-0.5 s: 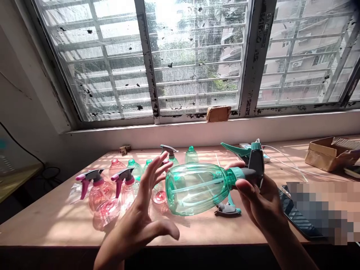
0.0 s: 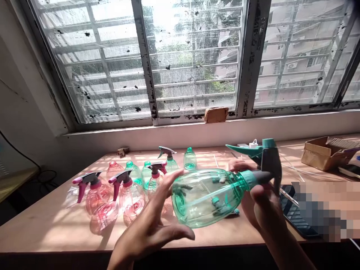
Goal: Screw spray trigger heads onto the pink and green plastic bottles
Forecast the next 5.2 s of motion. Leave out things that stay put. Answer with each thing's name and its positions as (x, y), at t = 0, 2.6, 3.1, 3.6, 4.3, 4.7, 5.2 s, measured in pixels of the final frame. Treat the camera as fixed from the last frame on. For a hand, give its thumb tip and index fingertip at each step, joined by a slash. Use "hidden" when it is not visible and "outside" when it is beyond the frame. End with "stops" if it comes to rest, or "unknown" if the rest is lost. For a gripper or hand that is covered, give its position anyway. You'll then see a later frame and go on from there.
green spray bottle with trigger head: (217, 195) hidden hidden (190, 208) (177, 177) (180, 179) (180, 179)
green plastic bottle: (190, 159) (190, 159) (190, 159) (190, 159) (190, 159) (190, 159) (203, 162)

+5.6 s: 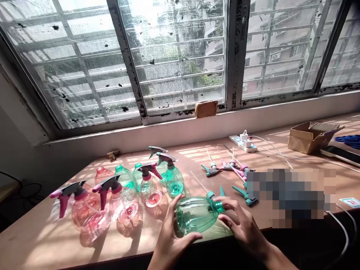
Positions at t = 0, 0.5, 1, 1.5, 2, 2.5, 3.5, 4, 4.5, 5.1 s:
green plastic bottle: (197, 214) (184, 210) (174, 202) (174, 203) (191, 211) (196, 210) (199, 211) stops
gray and teal spray trigger head: (218, 199) (227, 194) (251, 200) (250, 201) (227, 215) (231, 216) (234, 211) (234, 207) (233, 210) (234, 211)
left hand: (195, 230)/(178, 196) (168, 203)/(168, 196) (156, 201)/(162, 195) (157, 201)/(161, 194) (181, 211)/(173, 197) (192, 225)/(179, 195) (189, 226)/(182, 200) (184, 216)/(181, 197) (186, 222)/(178, 196) (185, 218)/(177, 196)
right hand: (219, 216)/(217, 206) (225, 198)/(220, 190) (253, 189)/(245, 192) (251, 190)/(242, 190) (227, 214)/(221, 209) (227, 211)/(221, 209) (227, 201)/(221, 200) (227, 204)/(222, 198) (224, 209)/(224, 207) (225, 211)/(224, 209)

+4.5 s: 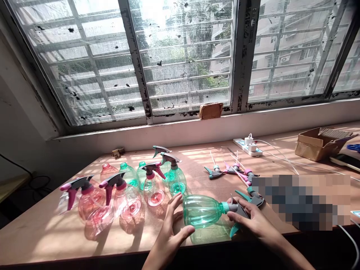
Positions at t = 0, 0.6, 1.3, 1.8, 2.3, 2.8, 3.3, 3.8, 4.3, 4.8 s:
green plastic bottle: (202, 211) (202, 212) (203, 217) (207, 222) (190, 238) hidden (177, 199) (185, 201) (184, 202) (178, 202)
gray and teal spray trigger head: (236, 213) (236, 214) (238, 215) (242, 215) (248, 244) (199, 204) (226, 170) (190, 176) (183, 179) (178, 180)
left hand: (188, 221)/(181, 195) (188, 217)/(180, 195) (188, 219)/(185, 200) (199, 246)/(188, 207) (165, 222)/(176, 206) (114, 229)/(124, 194) (178, 218)/(172, 176) (128, 187)/(126, 167) (114, 163)/(113, 156) (129, 167)/(126, 167)
right hand: (226, 211)/(227, 209) (227, 213)/(226, 211) (231, 213)/(226, 209) (235, 211)/(231, 213) (247, 250)/(231, 229) (203, 184)/(186, 195) (241, 164)/(223, 170) (192, 173)/(193, 182) (180, 189)/(181, 180) (177, 199)/(177, 189)

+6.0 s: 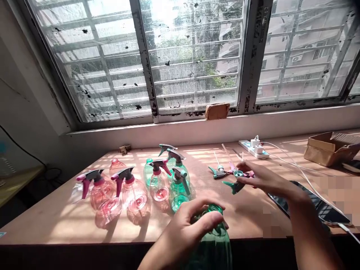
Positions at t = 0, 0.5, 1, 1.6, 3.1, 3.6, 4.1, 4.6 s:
green plastic bottle: (211, 244) (179, 229) (193, 237) (205, 240) (187, 207) (187, 209) (189, 219) (192, 207)
gray and teal spray trigger head: (239, 181) (232, 174) (224, 188) (236, 202) (135, 169) (120, 188) (109, 198) (118, 189)
left hand: (223, 214)/(225, 215) (198, 200)/(196, 187) (215, 217)/(213, 202) (223, 225)/(225, 221) (146, 185)/(161, 172) (139, 183)/(159, 176) (132, 196)/(146, 162) (156, 186)/(137, 167)
right hand: (237, 179)/(236, 173) (242, 174)/(228, 168) (234, 198)/(210, 192) (230, 221)/(194, 222) (185, 238)/(189, 178) (187, 237)/(185, 180) (208, 243)/(187, 185) (204, 233)/(192, 178)

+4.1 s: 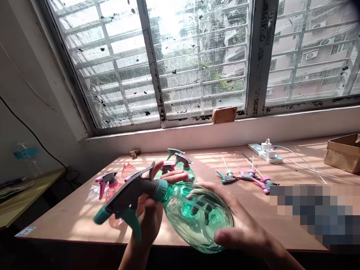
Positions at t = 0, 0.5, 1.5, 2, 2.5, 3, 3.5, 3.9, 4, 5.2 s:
green plastic bottle: (199, 216) (201, 205) (207, 201) (222, 213) (227, 191) (226, 189) (222, 195) (219, 197) (219, 196) (219, 202)
gray and teal spray trigger head: (129, 195) (137, 187) (152, 190) (162, 203) (171, 195) (170, 193) (170, 198) (161, 203) (160, 204) (163, 212)
left hand: (147, 195)/(157, 164) (167, 186)/(150, 169) (169, 192)/(154, 175) (170, 208)/(171, 197) (168, 199)/(178, 189) (168, 197)/(176, 186) (165, 203)/(176, 191) (167, 200)/(173, 194) (176, 209)/(173, 194) (177, 213)/(179, 198)
right hand: (217, 242)/(195, 187) (212, 232)/(200, 180) (214, 236)/(205, 179) (237, 229)/(210, 189) (235, 222)/(238, 172) (246, 232)/(236, 168) (258, 203)/(222, 168) (243, 229)/(233, 177) (243, 229)/(236, 180) (265, 207)/(219, 170)

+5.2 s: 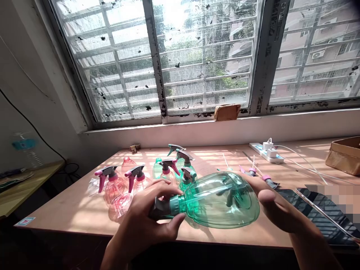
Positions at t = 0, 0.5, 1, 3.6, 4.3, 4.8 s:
green plastic bottle: (223, 200) (219, 193) (216, 193) hidden (93, 197) (99, 197)
gray and teal spray trigger head: (164, 207) (162, 204) (160, 200) hidden (80, 175) (75, 173)
right hand: (273, 206)/(223, 167) (250, 216)/(228, 166) (234, 219)/(229, 165) (239, 186)/(245, 152) (246, 178)/(242, 157) (253, 175)/(246, 165)

